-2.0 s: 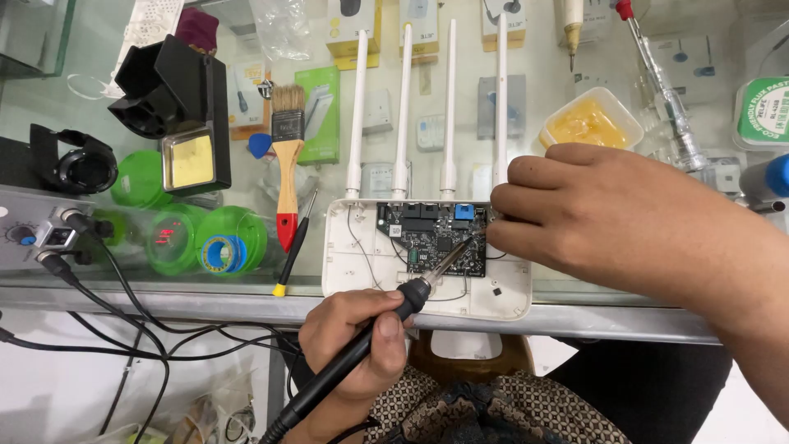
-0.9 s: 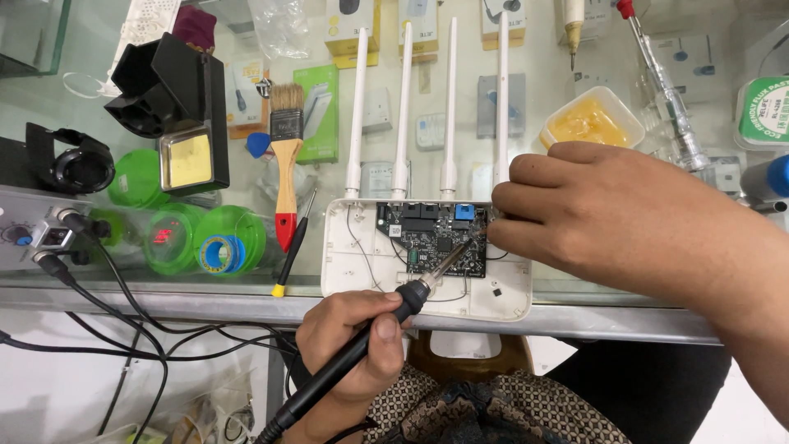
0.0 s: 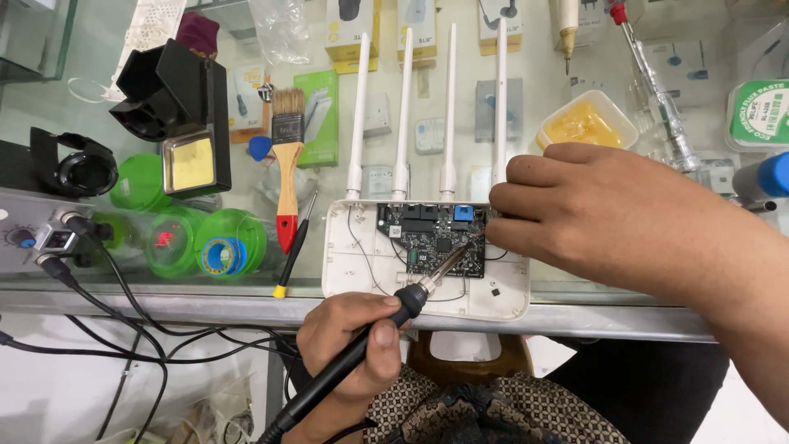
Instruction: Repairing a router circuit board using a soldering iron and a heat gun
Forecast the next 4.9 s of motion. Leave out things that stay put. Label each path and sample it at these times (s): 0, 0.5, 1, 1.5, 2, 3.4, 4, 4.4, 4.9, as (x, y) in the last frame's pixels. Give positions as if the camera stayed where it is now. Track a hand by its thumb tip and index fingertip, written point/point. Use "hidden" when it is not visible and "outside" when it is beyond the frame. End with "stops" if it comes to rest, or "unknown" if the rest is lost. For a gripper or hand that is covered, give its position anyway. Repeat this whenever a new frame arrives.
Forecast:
black soldering iron: (356, 350) (340, 351) (348, 352) (328, 355) (317, 357) (363, 358) (372, 350) stops
copper desoldering braid strip: (481, 232) (487, 223) (490, 216) (504, 199) (502, 241) (480, 232) stops
left hand: (385, 323)/(390, 305) (363, 323)/(370, 304) (374, 326)/(377, 306) (349, 329)/(358, 303) (337, 332)/(350, 304) (391, 324)/(399, 306) stops
right hand: (531, 228)/(529, 236) (504, 234)/(518, 224) (502, 227)/(512, 234) (537, 194)/(519, 195) (539, 250)/(520, 238) (518, 242)/(496, 225) (518, 232)/(496, 220) (513, 232)/(498, 221) (504, 236)/(496, 217)

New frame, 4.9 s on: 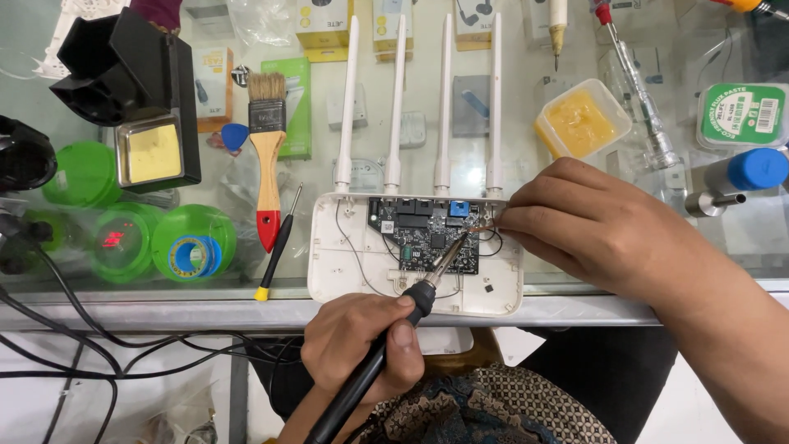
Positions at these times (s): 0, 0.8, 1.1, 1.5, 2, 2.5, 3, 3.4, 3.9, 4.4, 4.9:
copper desoldering braid strip: (486, 227) (478, 226) (479, 226) (489, 219) (502, 207) (504, 203) (507, 199) (501, 196) stops
right hand: (507, 232)/(499, 213) (496, 233)/(493, 216) (498, 234)/(493, 215) (506, 225)/(507, 208) (524, 209)/(532, 197) (526, 207)/(531, 195) (529, 202)/(536, 192) (525, 210)/(526, 196) (519, 209)/(519, 198) (517, 211)/(518, 197) (519, 217)/(519, 199)

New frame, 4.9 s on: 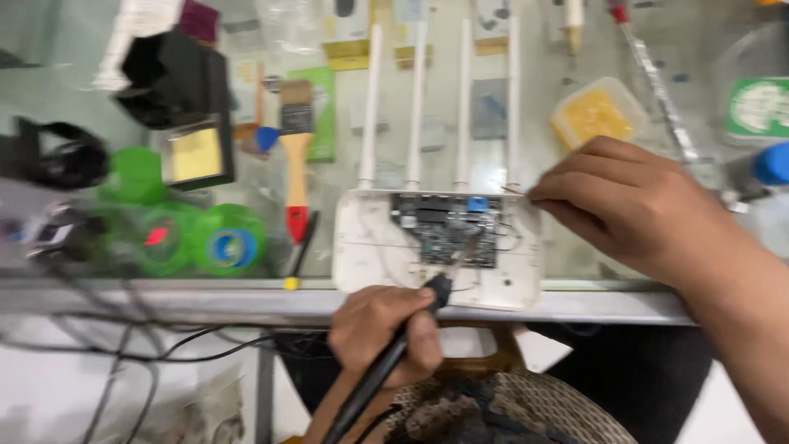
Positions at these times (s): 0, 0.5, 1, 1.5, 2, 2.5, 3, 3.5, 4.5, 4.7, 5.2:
copper desoldering braid strip: (517, 192) (530, 184) (528, 186) (513, 191) (511, 187) (510, 186) (511, 187) (510, 186) (512, 187) (514, 188) (504, 224)
left hand: (422, 315)/(428, 296) (422, 319)/(428, 305) (421, 316)/(428, 298) (421, 317)/(428, 297) (420, 315)/(422, 295) (420, 315)/(422, 295) (421, 315)/(423, 294) (418, 315)/(420, 296) (422, 312)/(424, 293) (419, 312)/(421, 293) (408, 318)/(412, 298)
right hand: (536, 209)/(536, 192) (551, 191)/(544, 182) (551, 195)/(542, 180) (536, 208)/(536, 193) (535, 205)/(536, 190) (534, 205)/(534, 190) (535, 205)/(535, 192) (534, 205)/(534, 190) (534, 205)/(535, 190) (537, 204)/(540, 191) (533, 233)/(524, 217)

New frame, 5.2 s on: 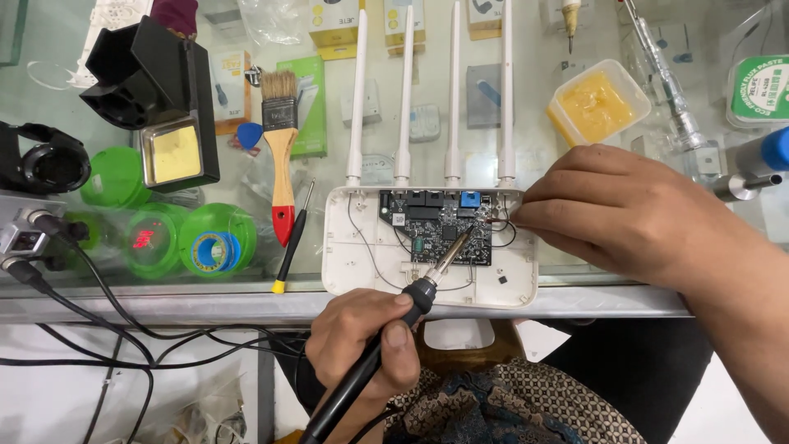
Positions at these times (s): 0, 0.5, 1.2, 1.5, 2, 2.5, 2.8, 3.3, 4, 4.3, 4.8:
left hand: (397, 325)/(401, 301) (406, 321)/(410, 298) (401, 325)/(405, 304) (399, 319)/(404, 299) (402, 319)/(406, 300) (409, 320)/(412, 297) (406, 319)/(410, 297) (412, 320)/(415, 297) (407, 317)/(411, 297) stops

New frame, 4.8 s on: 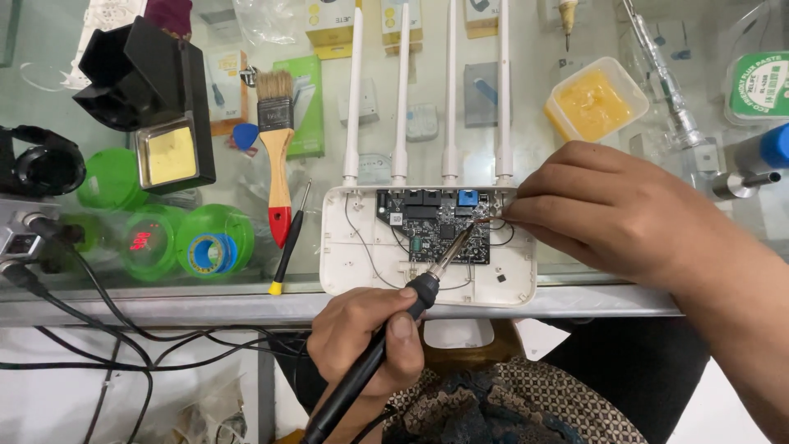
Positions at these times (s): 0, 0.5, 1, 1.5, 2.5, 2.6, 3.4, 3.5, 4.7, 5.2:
black soldering iron: (375, 352) (376, 350) (375, 352) (372, 354) (379, 353) (385, 356) (380, 357) (382, 357) (395, 359) (369, 354)
left hand: (401, 315)/(405, 296) (403, 314)/(406, 295) (403, 316)/(407, 297) (399, 318)/(403, 299) (407, 322)/(410, 299) (412, 326)/(415, 300) (403, 327)/(407, 304) (407, 327)/(411, 303) (420, 332)/(425, 307) (394, 323)/(396, 301)

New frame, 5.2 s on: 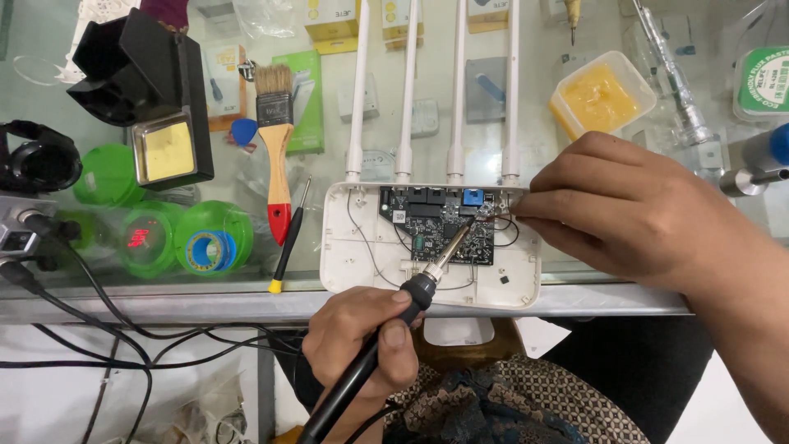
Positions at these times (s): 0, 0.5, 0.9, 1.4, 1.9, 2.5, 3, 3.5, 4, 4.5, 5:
black soldering iron: (370, 354) (382, 352) (386, 353) (376, 351) (387, 347) (391, 350) (398, 349) (406, 350) (404, 352) (407, 352) (414, 356)
copper desoldering braid strip: (498, 216) (499, 218) (501, 219) (504, 210) (498, 205) (494, 202) stops
left hand: (395, 323)/(397, 301) (408, 328)/(413, 300) (411, 326)/(418, 301) (401, 319)/(407, 296) (414, 322)/(417, 295) (418, 322)/(420, 297) (422, 318)/(426, 291) (432, 321)/(436, 294) (430, 325)/(431, 294) (433, 322)/(434, 295) (439, 327)/(439, 296)
right hand: (524, 218)/(519, 197) (524, 225)/(519, 203) (525, 225)/(519, 205) (525, 215)/(524, 195) (519, 208)/(516, 187) (516, 203)/(504, 184) (520, 200)/(505, 188) (518, 204)/(512, 187) (517, 203)/(506, 184) stops

